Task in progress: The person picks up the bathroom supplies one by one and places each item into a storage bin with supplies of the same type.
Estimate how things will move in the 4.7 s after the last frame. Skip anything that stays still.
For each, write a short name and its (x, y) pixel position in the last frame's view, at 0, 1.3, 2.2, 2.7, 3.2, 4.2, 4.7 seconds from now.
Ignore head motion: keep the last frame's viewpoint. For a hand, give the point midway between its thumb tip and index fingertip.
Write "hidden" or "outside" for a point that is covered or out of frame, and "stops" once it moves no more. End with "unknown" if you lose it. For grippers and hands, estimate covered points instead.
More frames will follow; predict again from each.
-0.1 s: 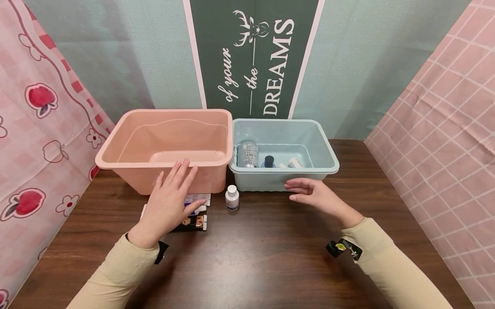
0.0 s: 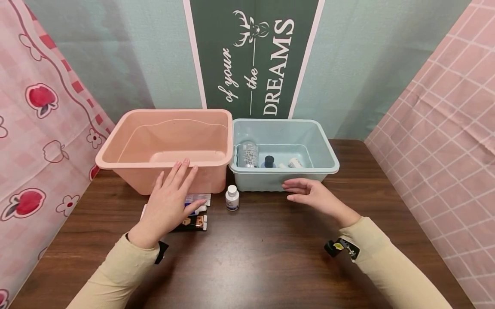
right hand: (292, 192) (271, 194) (262, 196) (256, 196) (250, 197) (239, 198) (235, 199)

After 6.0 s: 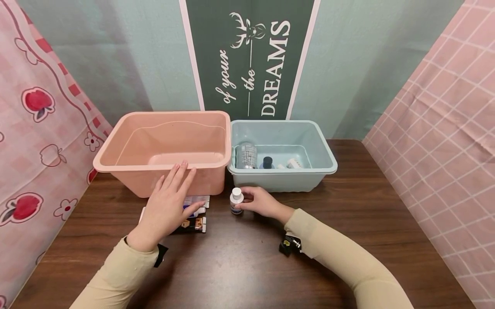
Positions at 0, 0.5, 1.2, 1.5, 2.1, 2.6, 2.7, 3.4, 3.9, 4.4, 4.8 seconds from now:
small white pill bottle with blue label: (237, 201) (240, 201) (246, 201) (248, 201) (255, 200) (259, 200) (260, 200) (266, 199) (270, 198) (274, 196) (277, 196)
right hand: (238, 202) (242, 203) (247, 203) (250, 203) (258, 201) (263, 201) (264, 201) (270, 199) (274, 199) (278, 197) (281, 197)

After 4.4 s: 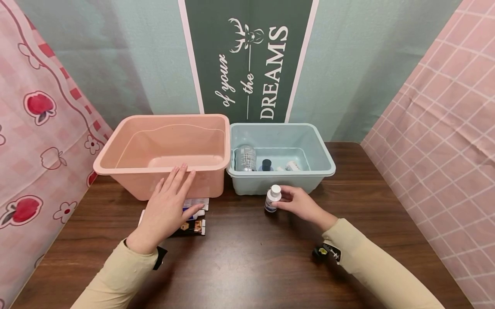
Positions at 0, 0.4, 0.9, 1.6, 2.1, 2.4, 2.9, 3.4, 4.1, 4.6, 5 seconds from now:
small white pill bottle with blue label: (273, 198) (276, 198) (281, 198) (291, 198) (296, 199) (301, 199) (304, 198) (304, 195) (305, 191) (308, 188) (310, 185)
right hand: (277, 199) (280, 199) (286, 199) (296, 198) (302, 199) (306, 199) (310, 198) (310, 196) (312, 191) (314, 188) (316, 185)

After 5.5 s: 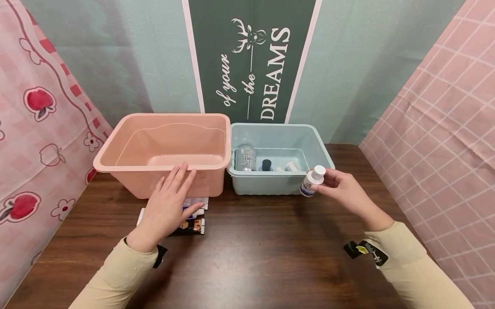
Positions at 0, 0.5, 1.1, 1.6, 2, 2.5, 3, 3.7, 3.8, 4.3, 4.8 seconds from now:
small white pill bottle with blue label: (312, 181) (315, 176) (316, 172) (315, 169) (314, 165) (312, 159) (310, 154) (304, 151) (304, 151) (302, 149) (302, 146)
right hand: (319, 182) (321, 177) (322, 173) (321, 169) (320, 164) (319, 158) (316, 153) (311, 150) (311, 149) (309, 147) (309, 144)

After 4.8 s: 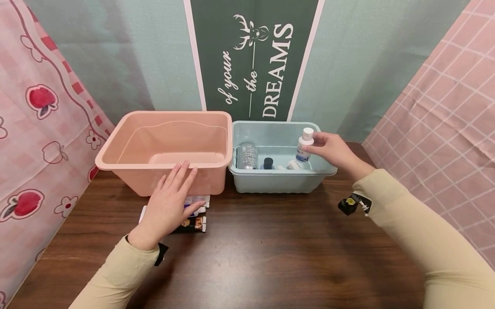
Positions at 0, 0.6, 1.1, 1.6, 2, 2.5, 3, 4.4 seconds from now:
small white pill bottle with blue label: (305, 144) (306, 139) (304, 137) (300, 134) (299, 131) (301, 127) (300, 125) (299, 119)
right hand: (311, 143) (310, 138) (309, 135) (304, 133) (304, 130) (305, 126) (304, 123) (304, 117)

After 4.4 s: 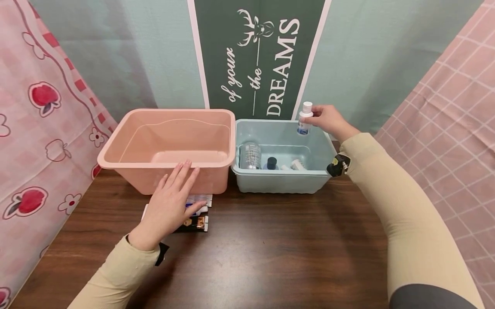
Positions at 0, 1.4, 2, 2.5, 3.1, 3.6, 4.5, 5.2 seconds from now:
small white pill bottle with blue label: (305, 118) (300, 129) (293, 165) stops
right hand: (309, 115) (310, 110) (312, 110) (310, 115) (311, 121) (310, 127) (313, 140) (315, 150)

